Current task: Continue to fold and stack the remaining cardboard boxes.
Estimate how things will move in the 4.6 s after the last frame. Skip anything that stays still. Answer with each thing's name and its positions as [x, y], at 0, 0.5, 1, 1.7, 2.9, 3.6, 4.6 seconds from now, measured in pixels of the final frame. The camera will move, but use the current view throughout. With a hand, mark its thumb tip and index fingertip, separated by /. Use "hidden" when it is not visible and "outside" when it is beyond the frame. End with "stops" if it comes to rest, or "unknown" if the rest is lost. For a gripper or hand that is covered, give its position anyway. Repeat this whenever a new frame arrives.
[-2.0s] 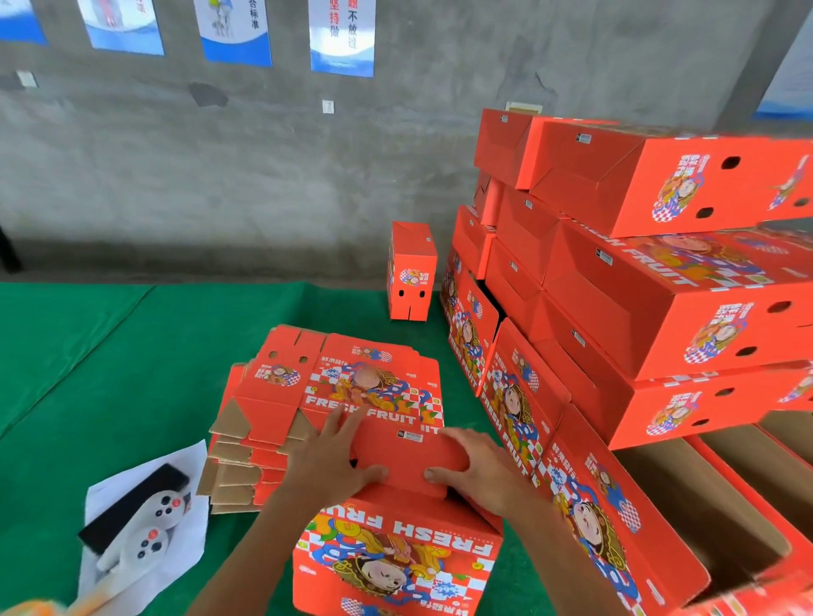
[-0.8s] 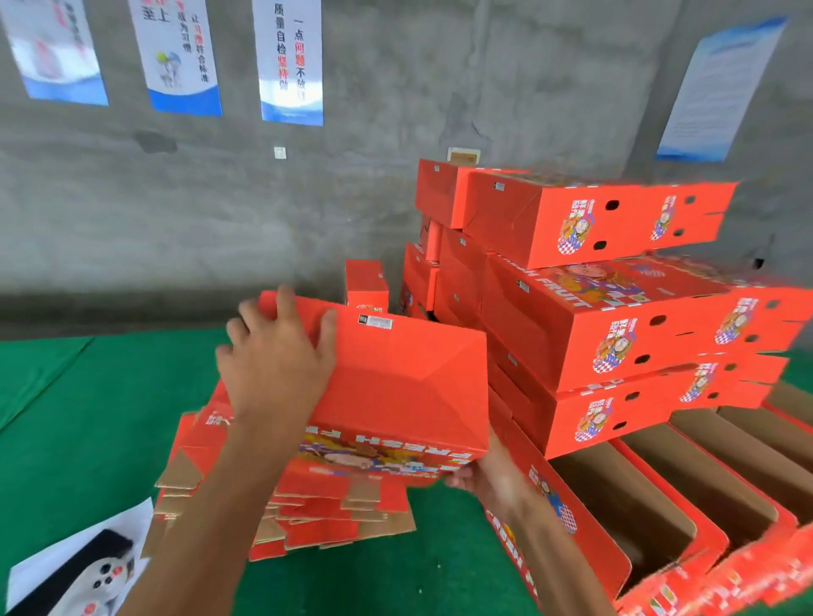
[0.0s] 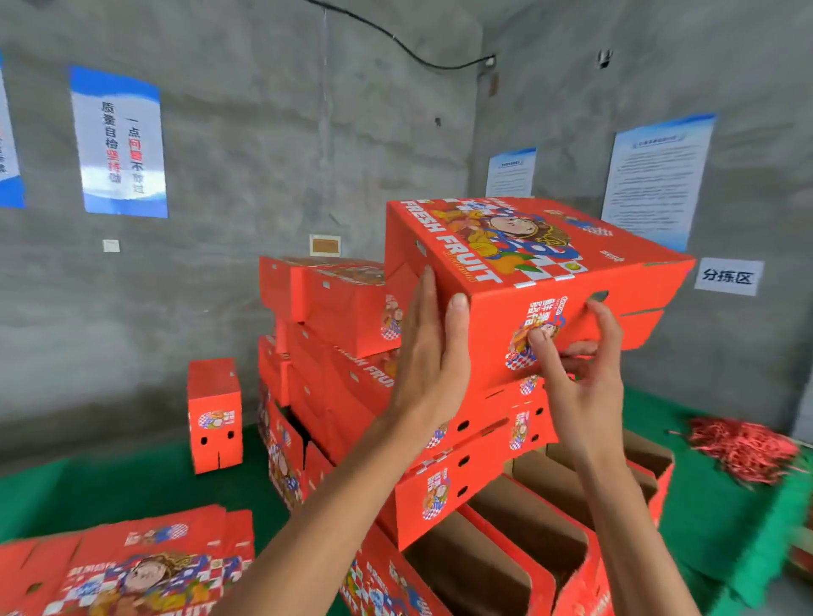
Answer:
red fruit carton: [527, 279] [584, 304] [530, 311] [508, 310] stops
red fruit carton: [133, 569] [133, 569] [133, 569] [133, 569] [76, 607] [121, 571] outside
left hand: [455, 295]/[428, 263] [611, 335]/[545, 292] [567, 333]/[523, 304] [430, 338]/[439, 339] outside outside outside
right hand: [539, 332]/[591, 297] [613, 323]/[641, 305] [564, 323]/[584, 305] [445, 346]/[436, 342] outside [276, 473]/[285, 506] [267, 614]/outside

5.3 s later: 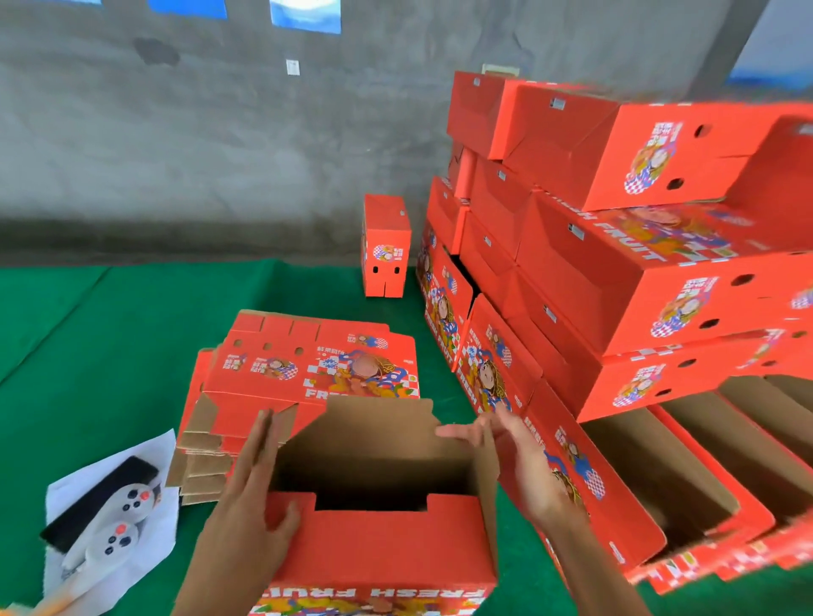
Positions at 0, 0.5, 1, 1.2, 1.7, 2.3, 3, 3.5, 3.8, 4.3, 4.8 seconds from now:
red fruit carton: [381, 514] [383, 506] [394, 522] [390, 529] [383, 535] [379, 552] [643, 116] outside outside [782, 167] [648, 178]
left hand: [300, 508]/[278, 413] [313, 491]/[328, 436] [308, 497]/[334, 451] [312, 482]/[336, 443] [364, 469]/[336, 420] [353, 434]/[298, 423] outside outside/[806, 87] outside/[774, 107] [767, 167]/[693, 103] [614, 214]/[605, 178]
right hand: [486, 410]/[474, 451] [423, 463]/[441, 404] [404, 487]/[407, 437] [406, 478]/[405, 435] [392, 479]/[410, 436] [477, 475]/[457, 556] [765, 263]/[758, 201] outside outside [777, 213]/outside [646, 250]/[637, 238]

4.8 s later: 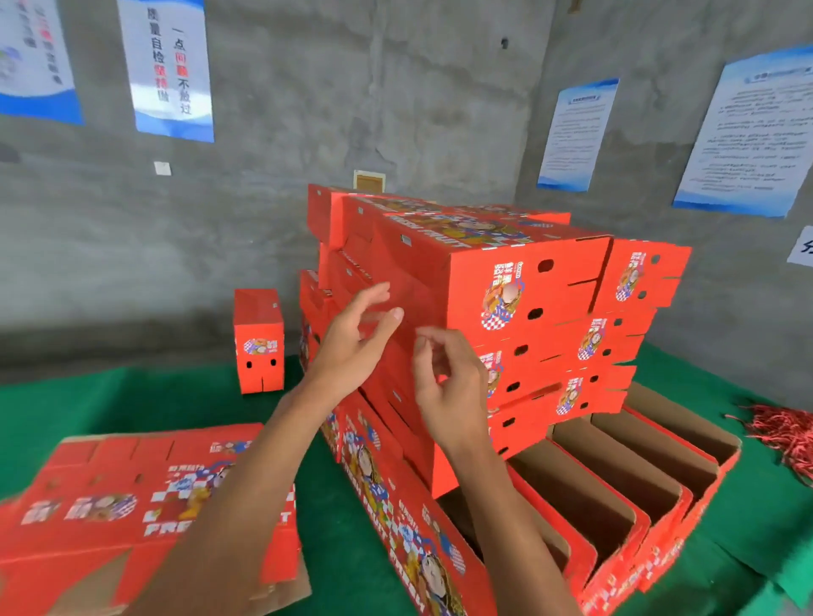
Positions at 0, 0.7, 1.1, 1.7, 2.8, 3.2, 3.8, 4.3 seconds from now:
red fruit carton: [159, 502] [144, 511] [148, 512] [138, 486] [158, 578] [126, 584] [136, 574] [148, 561]
left hand: [400, 312]/[395, 283] outside/[70, 554] [75, 615]/[54, 565] [45, 527]/[26, 499] [105, 486]/[125, 484] [62, 493]/[65, 407] [95, 460]/[91, 394] [149, 428]/[167, 465]
right hand: [425, 341]/[418, 331] [224, 588]/[263, 541] [253, 573]/[279, 544] [280, 448]/[281, 440] [254, 591]/[236, 525] outside/[204, 549] outside [192, 609]/[172, 584]

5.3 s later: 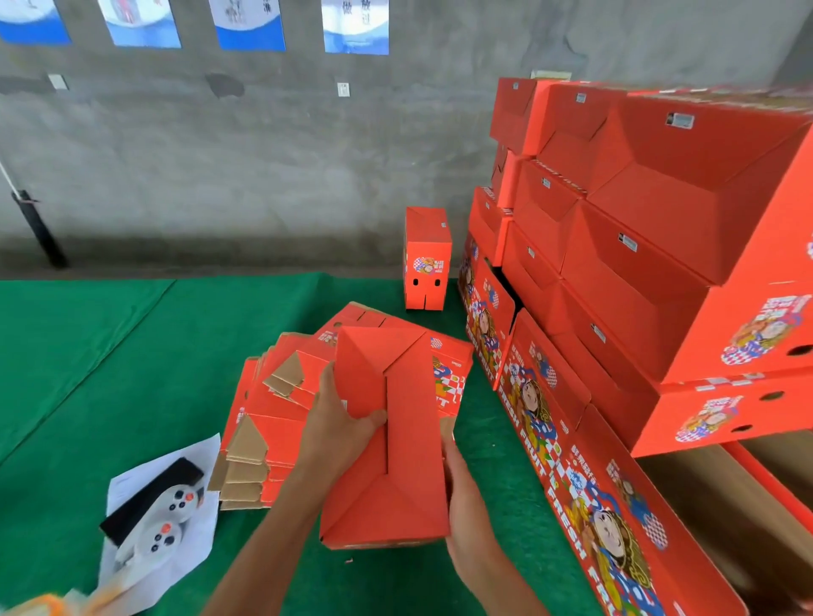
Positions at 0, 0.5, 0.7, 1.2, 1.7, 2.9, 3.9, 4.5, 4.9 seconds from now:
red fruit carton: [387, 432] [389, 348] [405, 86] hidden outside [723, 5] stops
red fruit carton: [447, 368] [447, 368] [447, 368] [447, 368] [447, 368] [447, 368] [381, 365] [385, 351] [375, 374]
left hand: [383, 416]/[343, 365] [383, 298]/[348, 266] [393, 93]/[333, 54] outside outside/[730, 31] [511, 208]/[520, 209] [317, 389]/[295, 375] [303, 387]/[302, 378] [251, 314]/[250, 328]

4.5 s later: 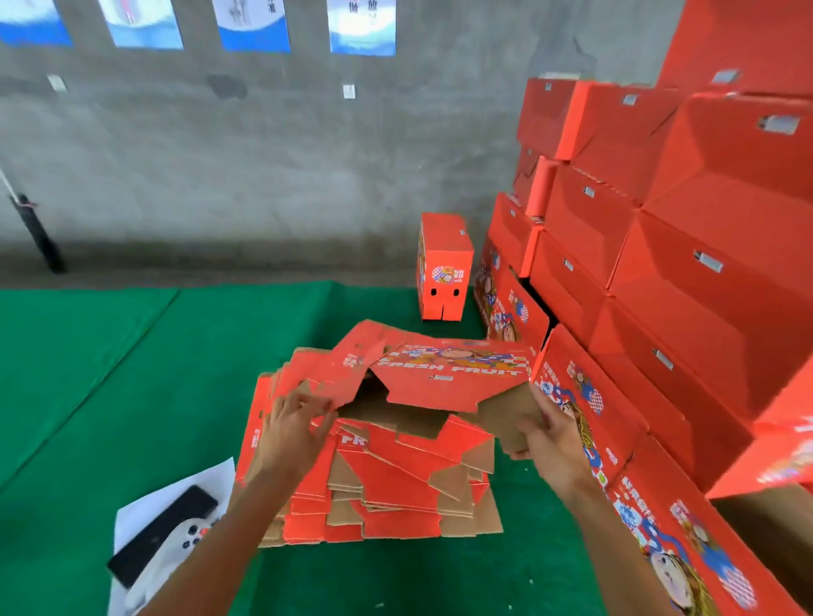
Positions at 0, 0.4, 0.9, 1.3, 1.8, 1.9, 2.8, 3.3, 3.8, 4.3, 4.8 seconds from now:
red fruit carton: [419, 375] [441, 434] [455, 582] [467, 564] [469, 550] [468, 554] [448, 569] [460, 587] [522, 316] hidden hidden
left hand: [330, 414]/[327, 404] [283, 343]/[281, 360] [280, 435]/[302, 406] [352, 464]/[340, 405] [371, 484]/[349, 402] [377, 490]/[392, 421] [425, 516]/[381, 440] [406, 470]/[356, 468] [380, 213]/[307, 248] outside unknown
right hand: [522, 418]/[529, 380] [614, 368]/[627, 323] [549, 430]/[530, 438] [549, 442]/[517, 411] [609, 454]/[547, 450] [574, 456]/[523, 431] [473, 521]/[481, 459] [569, 503]/[527, 528] [687, 240]/[581, 270] unknown

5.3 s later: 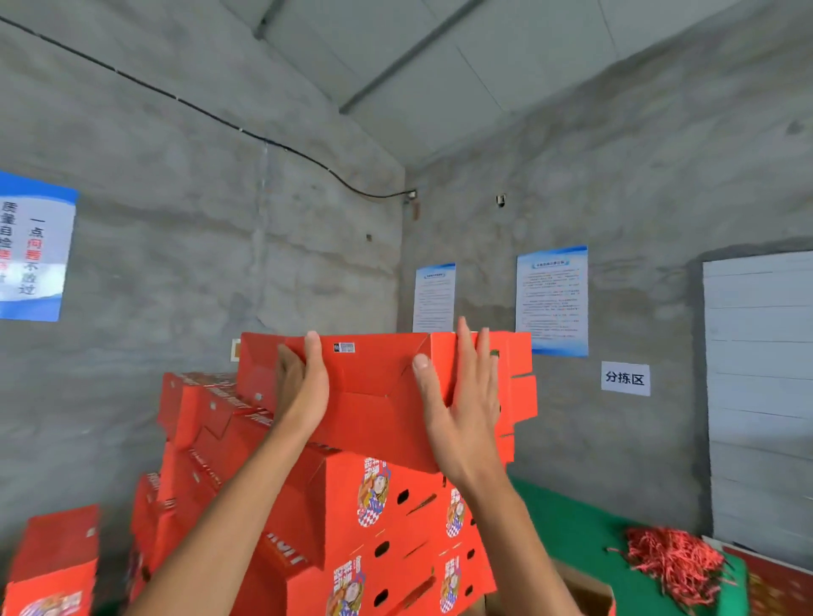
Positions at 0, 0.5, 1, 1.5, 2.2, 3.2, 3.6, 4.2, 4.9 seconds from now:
red fruit carton: [400, 391] [345, 382] [240, 402] stops
left hand: [309, 333]/[282, 344] [320, 368]/[297, 357] outside/[80, 607] outside outside outside outside outside outside
right hand: [423, 357]/[465, 315] [346, 378]/[354, 356] outside outside outside outside outside outside outside

